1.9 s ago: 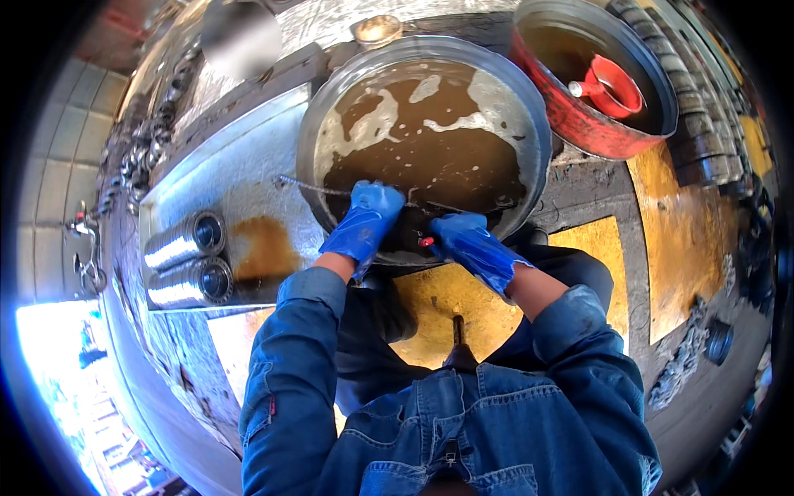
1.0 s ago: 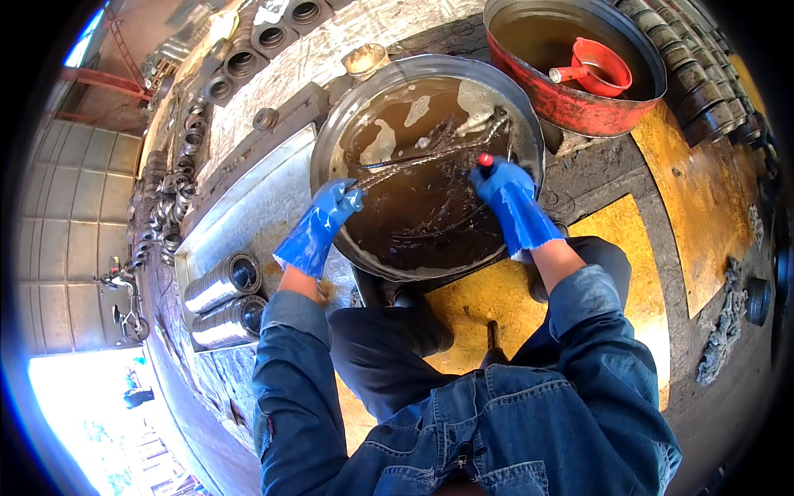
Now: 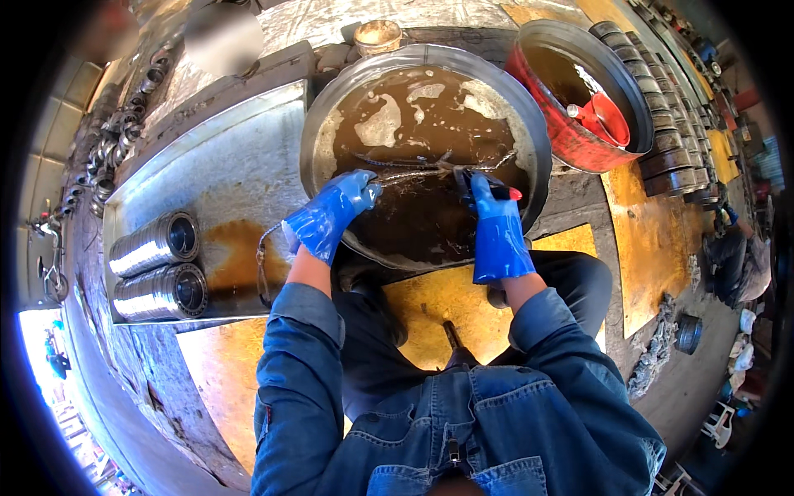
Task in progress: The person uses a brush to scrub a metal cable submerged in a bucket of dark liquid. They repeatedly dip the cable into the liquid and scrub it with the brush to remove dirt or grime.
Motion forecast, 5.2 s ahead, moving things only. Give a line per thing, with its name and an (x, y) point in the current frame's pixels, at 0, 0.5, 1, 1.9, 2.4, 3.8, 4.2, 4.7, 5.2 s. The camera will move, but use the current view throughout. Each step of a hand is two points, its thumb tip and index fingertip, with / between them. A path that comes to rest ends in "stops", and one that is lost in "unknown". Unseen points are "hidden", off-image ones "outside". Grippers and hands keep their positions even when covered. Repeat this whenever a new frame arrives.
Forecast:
braided metal cable: (416, 175) (412, 187) (397, 199) (396, 213) (397, 214) (407, 190) (407, 165) (406, 159) (400, 180)
black brush with red tip: (484, 190) (476, 194) (448, 186) (413, 167) (399, 171) (457, 189) (525, 117) (495, 172) (432, 204)
left hand: (377, 189)/(374, 189) (374, 196)/(372, 189) (384, 208)/(377, 191) (378, 214)/(369, 203) (376, 216)/(370, 201) (374, 201)/(372, 185) (342, 190)/(334, 177) (339, 187)/(332, 174) (381, 188)/(369, 176)
right hand: (476, 178)/(470, 178) (468, 184)/(465, 191) (438, 179)/(443, 185) (405, 170)/(413, 173) (394, 172)/(406, 186) (459, 198)/(464, 193) (507, 110)/(519, 110) (483, 161)/(494, 165) (422, 203)/(437, 201)

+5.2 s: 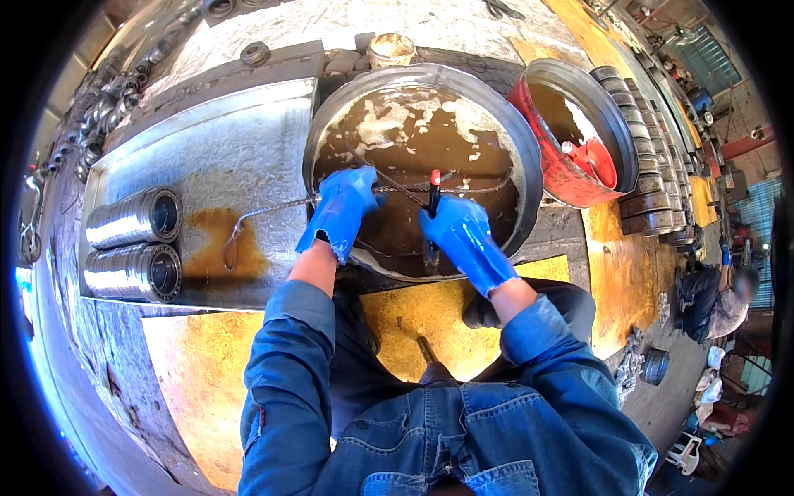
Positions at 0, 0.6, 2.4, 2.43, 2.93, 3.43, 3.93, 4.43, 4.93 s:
braided metal cable: (403, 190) (399, 210) (335, 209) (335, 207) (382, 82) (391, 32) (320, 124) (335, 177) (368, 194)
black brush with red tip: (432, 217) (426, 237) (376, 194) (382, 192) hidden hidden hidden (518, 199) (508, 181)
left hand: (382, 195)/(371, 181) (387, 204)/(382, 195) (322, 129)/(325, 135) (321, 125)/(324, 130) (295, 115)/(297, 119) (350, 150)/(348, 155) (340, 160)/(339, 172) (340, 156)/(350, 153) (341, 171)/(337, 162)
right hand: (423, 215)/(436, 215) (411, 241)/(422, 229) (354, 201)/(371, 206) (358, 198)/(375, 203) (503, 167)/(505, 182) (524, 118)/(523, 130) (348, 146)/(356, 158) (340, 170)/(354, 158) (506, 207)/(508, 198)

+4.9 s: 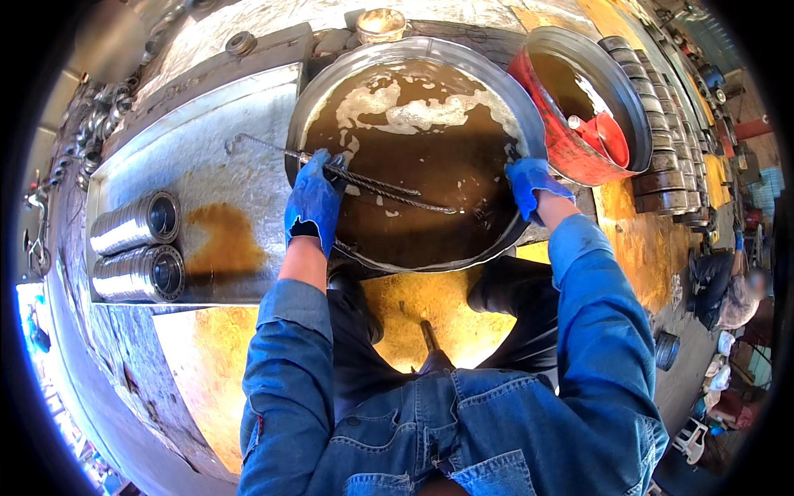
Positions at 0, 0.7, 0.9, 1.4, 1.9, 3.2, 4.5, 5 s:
black brush with red tip: (512, 159) (477, 202) (436, 186) (389, 172) (405, 159) (367, 153) (407, 182) (397, 179)
left hand: (329, 159)/(326, 149) (326, 160)/(330, 149) (321, 162)/(333, 151) (334, 159)/(342, 155) (323, 157)/(333, 157) (336, 158)/(344, 153) (330, 157)/(337, 150) (333, 161)/(335, 156)
right hand: (511, 186)/(513, 177) (488, 174)/(491, 170) (438, 165)/(445, 155) (378, 173)/(393, 176) (396, 152)/(408, 156) (370, 149)/(380, 160) (404, 168)/(411, 185) (397, 168)/(400, 184)

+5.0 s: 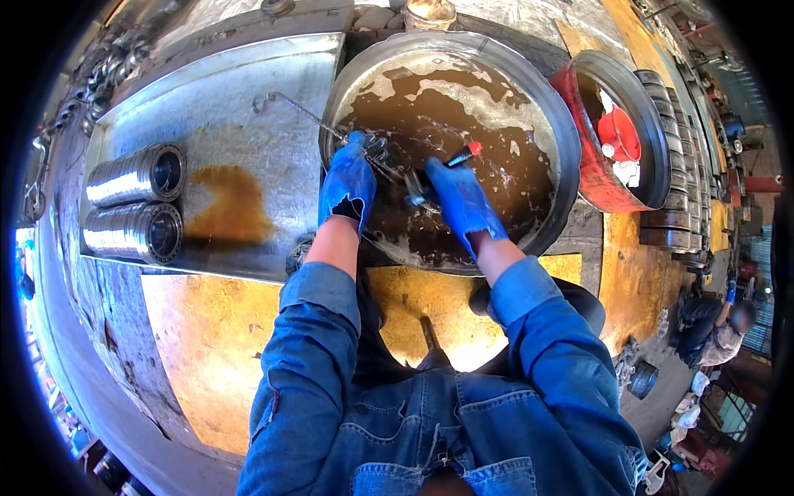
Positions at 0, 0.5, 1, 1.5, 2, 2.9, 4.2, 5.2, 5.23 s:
braided metal cable: (385, 171) (390, 178) (393, 178) (393, 188) (386, 172) (390, 177) (378, 175) (383, 179) (386, 177)
black brush with red tip: (437, 175) (422, 157) (412, 142) (462, 183) (438, 158) (476, 193) (402, 153) (434, 167) (427, 161)
left hand: (365, 142)/(366, 137) (375, 141)/(373, 139) (364, 150)/(368, 139) (396, 162)/(400, 156) (350, 125)/(380, 127) (341, 128)/(351, 143) (338, 131)/(363, 129) stops
right hand: (432, 162)/(431, 178) (424, 146)/(420, 167) (419, 136)/(414, 154) (454, 173)/(455, 188) (448, 150)/(435, 170) (466, 172)/(462, 189) (402, 142)/(402, 161) (434, 156)/(432, 173) (424, 151)/(420, 168)

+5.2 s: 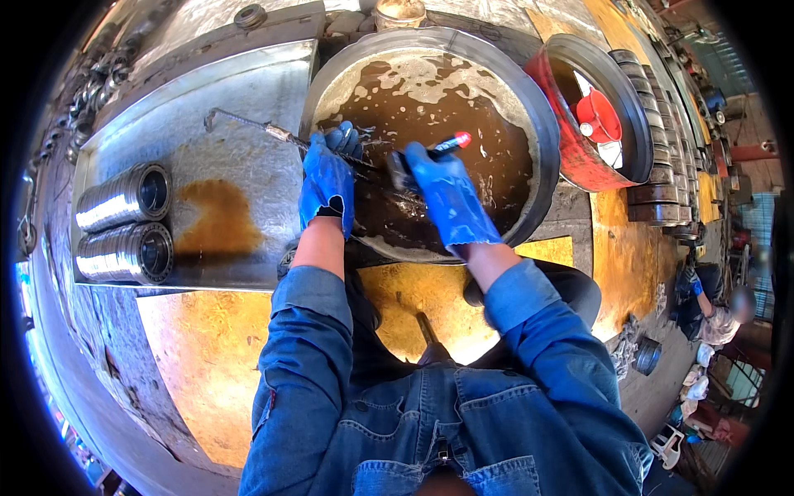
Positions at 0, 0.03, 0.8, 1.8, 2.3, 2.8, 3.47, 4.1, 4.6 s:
black brush with red tip: (419, 160) (411, 155) (460, 189) (457, 181) (473, 191) (467, 194) (417, 163) (389, 149) (394, 149)
left hand: (320, 133)/(343, 132) (320, 133)/(344, 132) (377, 153)/(382, 156) (329, 129)/(341, 133) (332, 127)/(349, 130) (338, 128)/(356, 132) stops
right hand: (418, 149)/(417, 166) (408, 145)/(405, 162) (461, 177)/(451, 191) (448, 166)/(452, 179) (459, 176)/(463, 189) (453, 178)/(459, 189) (408, 152)/(412, 168) (389, 143)/(396, 160) (389, 143)/(389, 158)

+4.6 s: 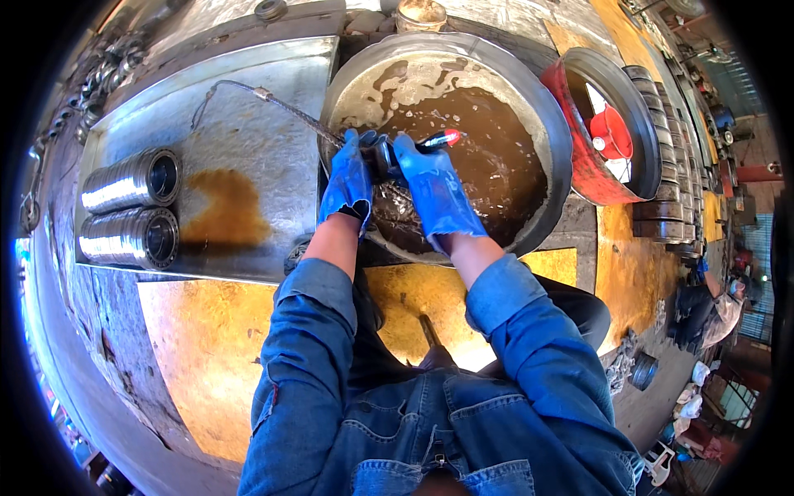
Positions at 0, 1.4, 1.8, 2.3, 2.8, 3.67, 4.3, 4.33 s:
braided metal cable: (370, 166) (369, 164) (378, 171) (388, 177) (401, 167) (377, 178) stops
black brush with red tip: (407, 151) (435, 171) (452, 191) (481, 199) (534, 188) (442, 173) (423, 171) (426, 183)
left hand: (350, 131)/(374, 134) (352, 130)/(374, 136) (346, 130)/(370, 129) (435, 189)/(441, 187) (361, 126)/(381, 129) (349, 139)/(365, 145) (354, 139)/(376, 141) (355, 139)/(378, 141)
right hand: (403, 144)/(401, 160) (428, 159)/(430, 177) (440, 181)/(444, 191) (473, 191)/(464, 204) (538, 174)/(518, 182) (435, 162)/(424, 177) (421, 164)/(419, 179) (423, 171)/(424, 186)

